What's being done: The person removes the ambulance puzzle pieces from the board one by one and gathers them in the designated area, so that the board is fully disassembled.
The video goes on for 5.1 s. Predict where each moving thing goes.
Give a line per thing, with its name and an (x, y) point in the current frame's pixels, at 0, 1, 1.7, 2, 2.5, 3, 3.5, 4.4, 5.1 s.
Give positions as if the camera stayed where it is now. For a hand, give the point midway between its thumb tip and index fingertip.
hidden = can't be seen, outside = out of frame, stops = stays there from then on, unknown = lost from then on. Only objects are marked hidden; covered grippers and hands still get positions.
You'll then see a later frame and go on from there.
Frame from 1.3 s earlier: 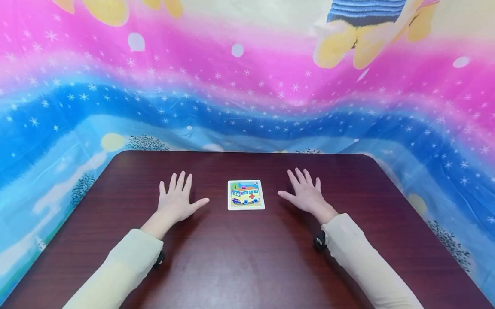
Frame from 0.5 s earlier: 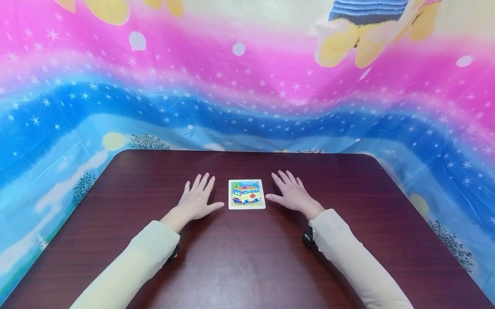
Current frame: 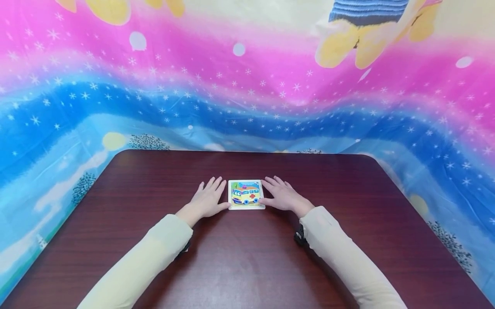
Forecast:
square ambulance puzzle board: (246, 195) (247, 196) (248, 212) (248, 219) stops
green corner puzzle piece: (236, 185) (237, 187) (237, 202) (236, 207) stops
blue puzzle piece with red siren: (245, 185) (246, 186) (247, 201) (247, 206) stops
blue and orange corner puzzle piece: (254, 185) (255, 187) (257, 202) (257, 207) stops
puzzle piece with cartoon eyes: (236, 193) (237, 195) (237, 211) (237, 217) stops
left hand: (230, 193) (234, 201) (234, 219) (233, 225) (233, 227) stops

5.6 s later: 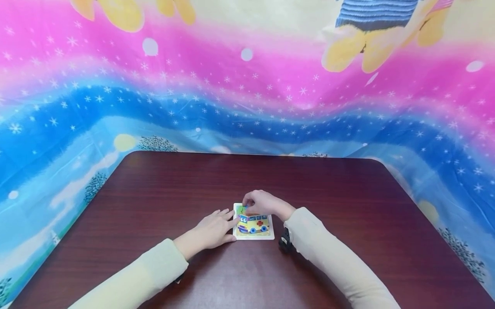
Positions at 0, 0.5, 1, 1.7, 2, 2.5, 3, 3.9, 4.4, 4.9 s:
green corner puzzle piece: (241, 210) (242, 208) (242, 208) (267, 200) (278, 203) (280, 205) stops
right hand: (246, 211) (246, 208) (247, 207) (273, 199) (284, 202) (286, 204) (287, 205) (286, 203) (264, 206) (250, 214)

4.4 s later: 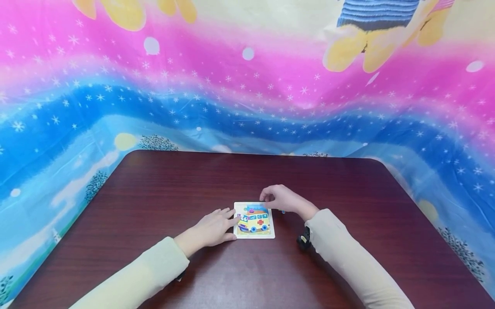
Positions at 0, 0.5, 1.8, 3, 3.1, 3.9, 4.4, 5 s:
blue puzzle piece with red siren: (253, 209) (253, 209) (251, 207) (252, 206) (252, 206) (254, 202) (276, 195) (299, 203)
right hand: (265, 205) (251, 213) (256, 207) (259, 206) (259, 206) (261, 200) (282, 193) (305, 200)

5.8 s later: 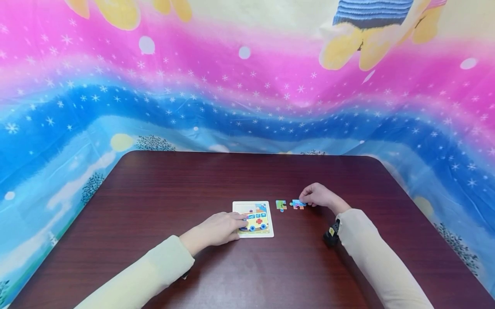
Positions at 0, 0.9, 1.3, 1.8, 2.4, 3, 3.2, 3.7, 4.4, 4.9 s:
blue and orange corner puzzle piece: (261, 208) (261, 208) (261, 208) (262, 207) (262, 206) (262, 208) (262, 208) (263, 207) (271, 200) (293, 194)
right hand: (303, 200) (286, 193) (267, 205) (261, 213) (260, 213) (263, 205) (263, 204) (267, 204) (276, 197) (298, 191)

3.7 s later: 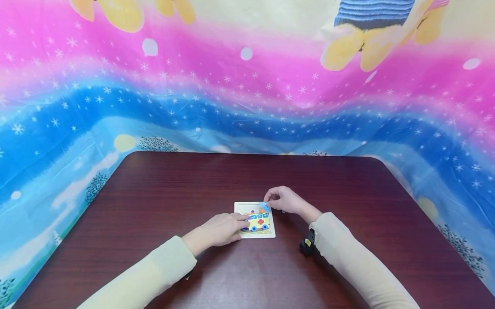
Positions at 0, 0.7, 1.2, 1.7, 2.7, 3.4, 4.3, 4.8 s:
blue and orange corner puzzle piece: (265, 208) (272, 201) (294, 195) (312, 197) (315, 205) stops
left hand: (248, 233) (247, 233) (247, 233) (247, 233) (247, 233) (248, 233) (246, 228) (242, 220)
right hand: (268, 205) (277, 198) (299, 191) (318, 193) (320, 201) (319, 201) (285, 203) (263, 212)

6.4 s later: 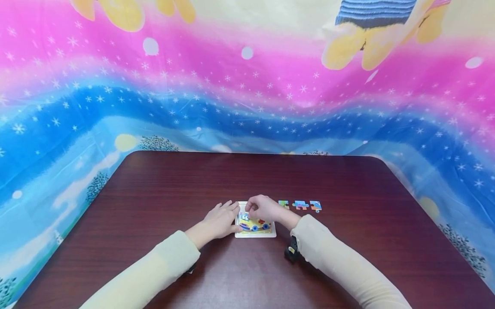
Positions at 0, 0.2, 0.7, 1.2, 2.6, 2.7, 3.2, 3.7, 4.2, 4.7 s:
puzzle piece with cartoon eyes: (244, 216) (244, 215) (247, 214) (265, 206) (287, 218) (287, 218) (288, 219) (287, 219) (287, 219) hidden
right hand: (250, 215) (250, 215) (254, 212) (271, 205) (293, 214) (293, 214) (293, 214) (279, 206) (261, 213) (257, 218)

